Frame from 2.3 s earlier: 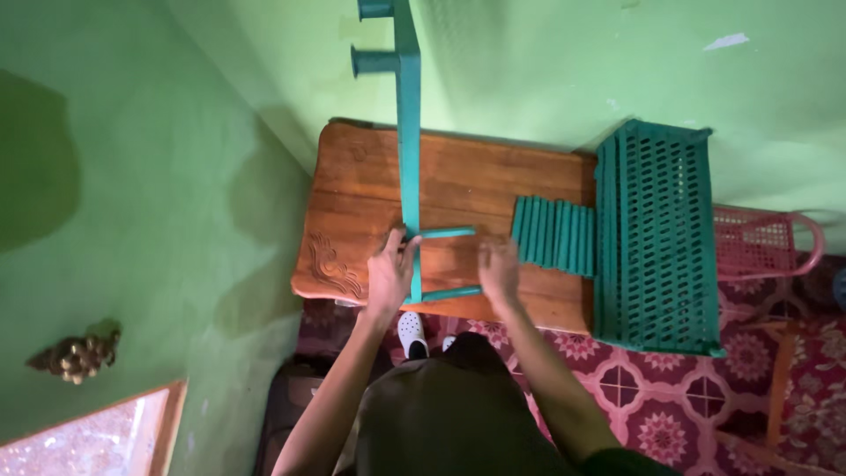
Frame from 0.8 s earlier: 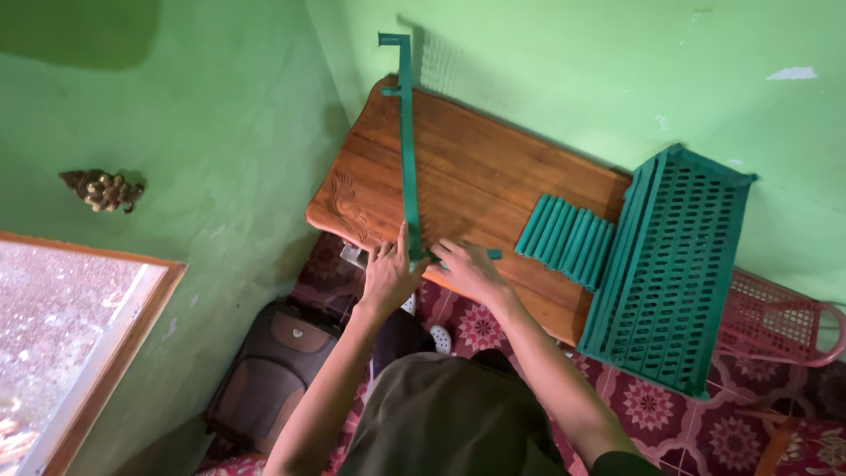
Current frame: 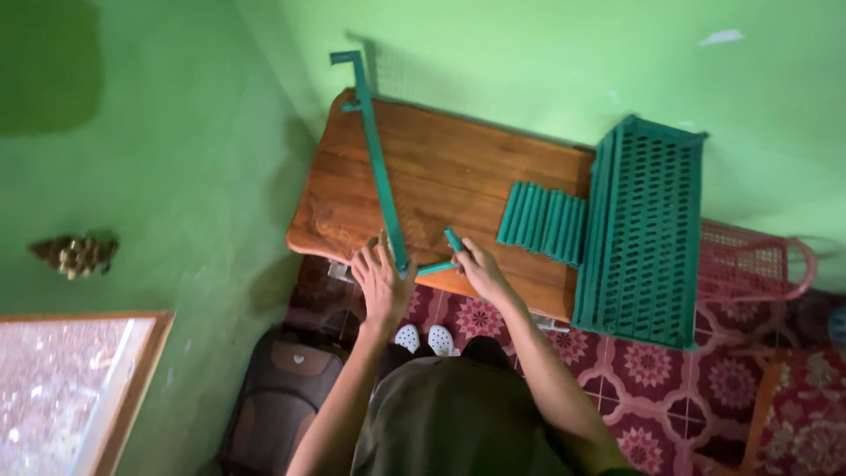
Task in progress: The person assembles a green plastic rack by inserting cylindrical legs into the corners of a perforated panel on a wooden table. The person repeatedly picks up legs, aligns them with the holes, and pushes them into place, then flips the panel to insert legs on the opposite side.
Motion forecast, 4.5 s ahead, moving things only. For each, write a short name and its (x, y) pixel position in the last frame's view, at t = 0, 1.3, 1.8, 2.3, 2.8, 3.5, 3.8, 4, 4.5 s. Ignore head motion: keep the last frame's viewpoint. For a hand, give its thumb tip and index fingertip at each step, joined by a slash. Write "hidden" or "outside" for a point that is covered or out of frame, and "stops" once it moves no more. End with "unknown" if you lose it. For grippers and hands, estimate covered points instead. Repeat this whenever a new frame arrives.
long green plastic tube: (456, 243) (546, 228) (549, 227) (542, 216) stops
long green plastic tube: (435, 268) (434, 276) (434, 276) (434, 276) (451, 264) (449, 285) (449, 277) (451, 273) (460, 260)
short green plastic foot: hidden (404, 271) (404, 271) (404, 271) (395, 260) (380, 241) (362, 222) (356, 193) (352, 166)
short green plastic foot: (352, 107) hidden hidden (377, 103) (361, 112) (349, 146) (351, 147) (359, 150) hidden
left hand: (412, 259)/(380, 231) (543, 239)/(538, 229) (546, 233)/(541, 233) (494, 227)/(487, 231) (426, 261)/(399, 249) (411, 246)/(352, 206) (400, 266)/(324, 228) (399, 272)/(378, 269) (390, 252)/(383, 261)
right hand: (458, 251)/(451, 250) (547, 239)/(547, 232) (549, 232)/(554, 239) (499, 234)/(499, 229) (439, 273)/(437, 258) (413, 301)/(414, 287) (412, 298)/(409, 279) (411, 290)/(413, 275) (396, 276)/(418, 278)

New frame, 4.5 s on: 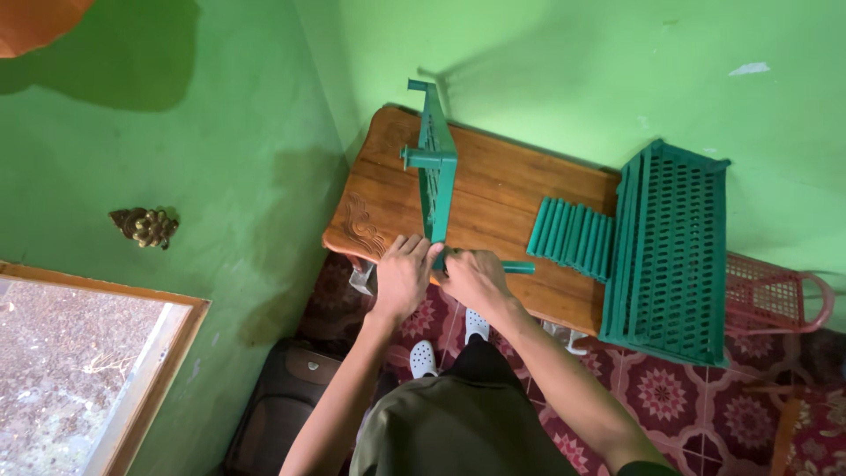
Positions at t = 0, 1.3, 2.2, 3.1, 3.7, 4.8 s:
green perforated shelf panel: (436, 165) (441, 163) (445, 174) (453, 170) (453, 170) (437, 171)
long green plastic tube: (492, 266) (472, 279) (481, 286) (540, 276) (555, 256) hidden
short green plastic foot: (418, 157) (432, 241) (437, 262) (449, 261) (449, 261) (444, 266)
short green plastic foot: hidden (419, 113) (424, 108) (438, 110) hidden (416, 112)
left hand: (439, 245)/(429, 253) (441, 271)/(438, 261) (459, 298)/(437, 285) (554, 270)/(544, 265) (563, 252)/(553, 242) (456, 276)/(442, 242)
right hand: (435, 272)/(455, 276) (440, 260)/(457, 238) (461, 282)/(480, 263) (574, 257)/(573, 251) (572, 257)/(569, 252) (456, 273)/(454, 244)

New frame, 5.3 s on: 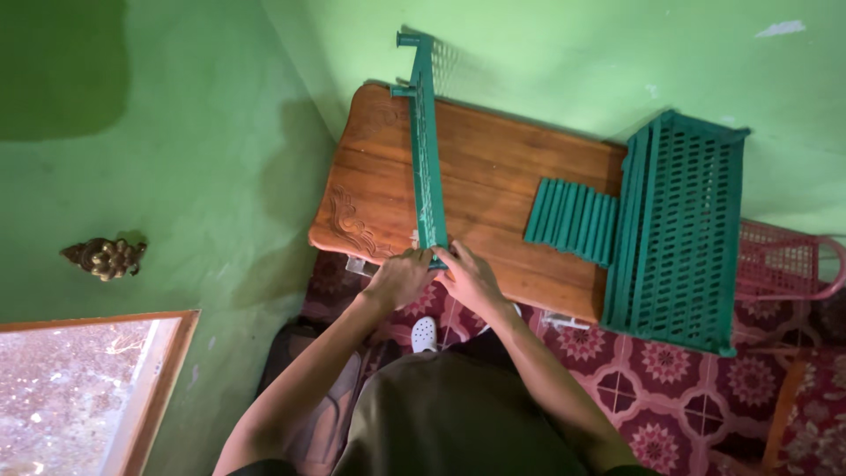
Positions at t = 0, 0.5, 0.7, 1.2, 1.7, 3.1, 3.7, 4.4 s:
green perforated shelf panel: (427, 159) (429, 154) (428, 149) (424, 160) (424, 160) (424, 160) (432, 145) (425, 181)
short green plastic foot: (428, 262) (423, 260) (448, 260) (538, 264) (599, 237) (597, 220) stops
short green plastic foot: (400, 91) (402, 87) (404, 88) (403, 87) (403, 87) (403, 87) (406, 87) (359, 118)
left hand: (438, 273)/(426, 257) (428, 268)/(425, 253) (455, 269)/(456, 252) (537, 273)/(549, 250) (582, 249)/(600, 224) (526, 207)/(524, 203) (451, 257)/(450, 251) (437, 316)/(450, 271)
right hand: (437, 273)/(434, 247) (434, 278)/(455, 228) (448, 279)/(464, 242) (546, 267)/(544, 254) (596, 246)/(609, 234) (544, 209)/(553, 216) (442, 231)/(446, 223) (477, 235)/(477, 231)

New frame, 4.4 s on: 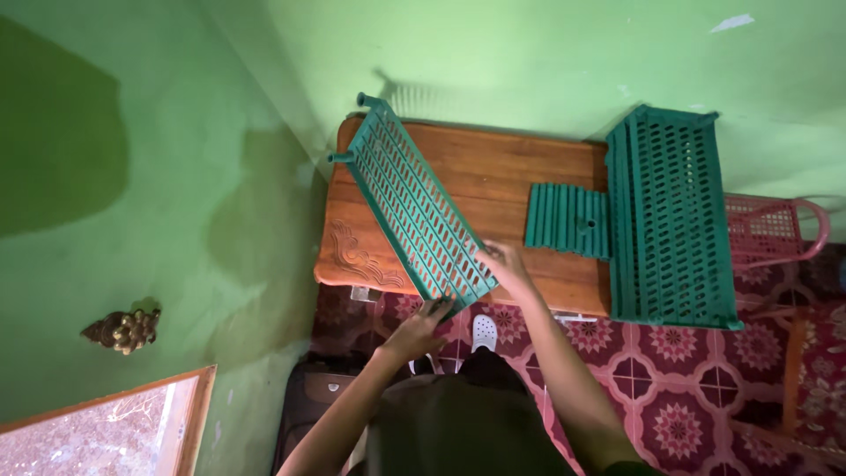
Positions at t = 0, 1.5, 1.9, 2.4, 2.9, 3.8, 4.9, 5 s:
green perforated shelf panel: (414, 209) (408, 201) (410, 198) (415, 197) (417, 202) (419, 198) (476, 178) (478, 178)
short green plastic foot: hidden (480, 268) (483, 267) hidden hidden hidden (519, 226) (534, 228)
short green plastic foot: (340, 157) (303, 188) (305, 191) (311, 184) (312, 188) (316, 180) (369, 203) (371, 201)
left hand: (451, 341)/(456, 295) (495, 274)/(483, 257) (471, 280)/(473, 257) (470, 283)/(479, 264) (455, 279)/(480, 272) (462, 272)/(482, 268) (537, 234)/(552, 193) (555, 237)/(558, 201)
right hand: (475, 255)/(474, 250) (496, 258)/(495, 239) (490, 276)/(488, 260) (485, 263)/(484, 268) (483, 272)/(486, 270) (483, 277)/(489, 276) (514, 232)/(538, 209) (520, 231)/(540, 212)

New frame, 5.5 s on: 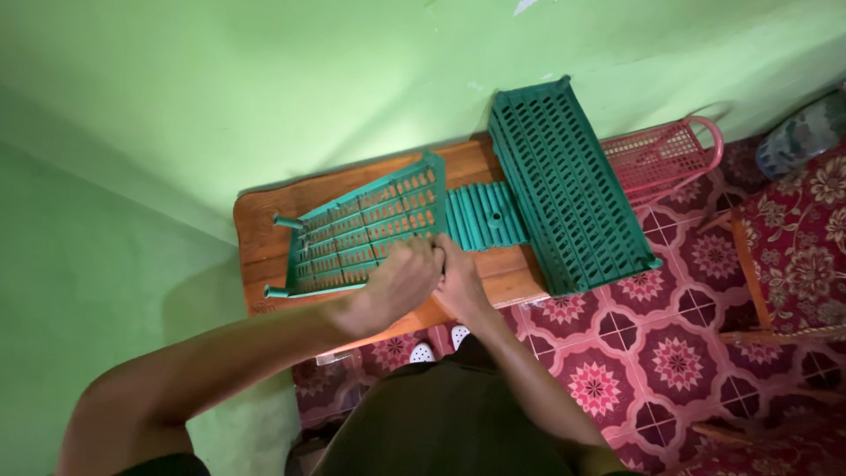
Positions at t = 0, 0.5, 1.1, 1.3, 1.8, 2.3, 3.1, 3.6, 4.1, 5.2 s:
green perforated shelf panel: (369, 230) (352, 256) (354, 239) (351, 243) (343, 244) (339, 240) (338, 239) (338, 239) (338, 239) (333, 228)
short green plastic foot: hidden hidden (439, 269) (441, 276) (434, 276) (443, 270) (499, 199) (496, 207) (501, 202) (501, 202)
short green plastic foot: (275, 292) (251, 286) (243, 271) (240, 272) (231, 270) (230, 266) (230, 266) (230, 266) (230, 266) (237, 307)
left hand: (423, 263)/(416, 256) (423, 283)/(416, 282) (412, 261)/(391, 250) (400, 287)/(398, 288) (415, 289)/(412, 285) (438, 267)/(432, 257) (488, 209)/(493, 189) (478, 223)/(475, 205) (384, 297)/(384, 274) (297, 297)/(303, 279)
right hand: (427, 265)/(430, 244) (424, 277)/(425, 255) (421, 280)/(440, 258) (425, 277)/(448, 252) (418, 278)/(440, 253) (453, 261)/(449, 264) (509, 198)/(504, 185) (505, 199)/(494, 190) (456, 232)/(451, 216) (405, 235)/(401, 234)

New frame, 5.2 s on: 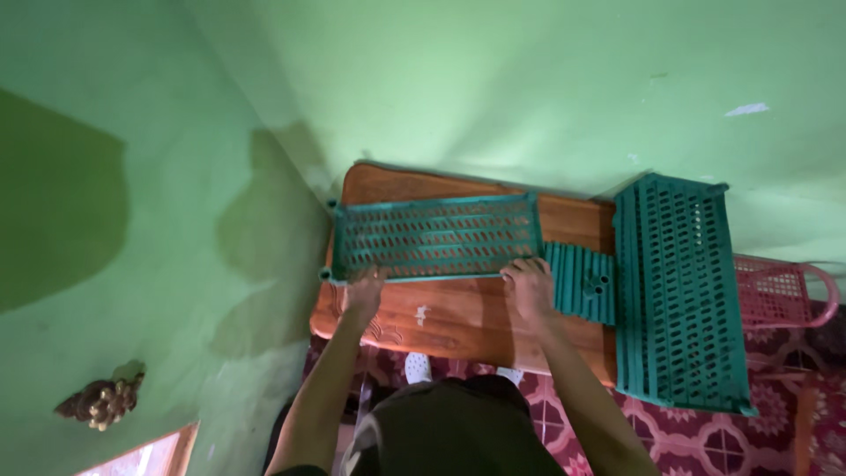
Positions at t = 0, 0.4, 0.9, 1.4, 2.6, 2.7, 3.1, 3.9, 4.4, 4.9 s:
green perforated shelf panel: (436, 238) (440, 237) (436, 244) (443, 277) (441, 267) (434, 263) (409, 249) (398, 240) (396, 236) (402, 240)
short green plastic foot: (326, 275) (349, 294) (378, 327) (417, 369) (520, 336) (520, 328) (505, 301) hidden hidden (517, 283)
left hand: (374, 285)/(386, 271) (394, 297)/(404, 279) (387, 314)/(388, 294) (430, 383)/(428, 362) (518, 351)/(518, 323) (508, 345)/(505, 318) (473, 337)/(480, 306) (469, 321)/(479, 291) (473, 317)/(482, 287) (492, 303)/(494, 280)
right hand: (507, 277)/(503, 274) (449, 274)/(446, 264) (437, 290)/(437, 282) (470, 304)/(463, 292) (510, 340)/(509, 326) (508, 331)/(507, 322) (493, 306)/(494, 291) (487, 274)/(496, 271) (489, 280)/(492, 279) (511, 273)/(517, 274)

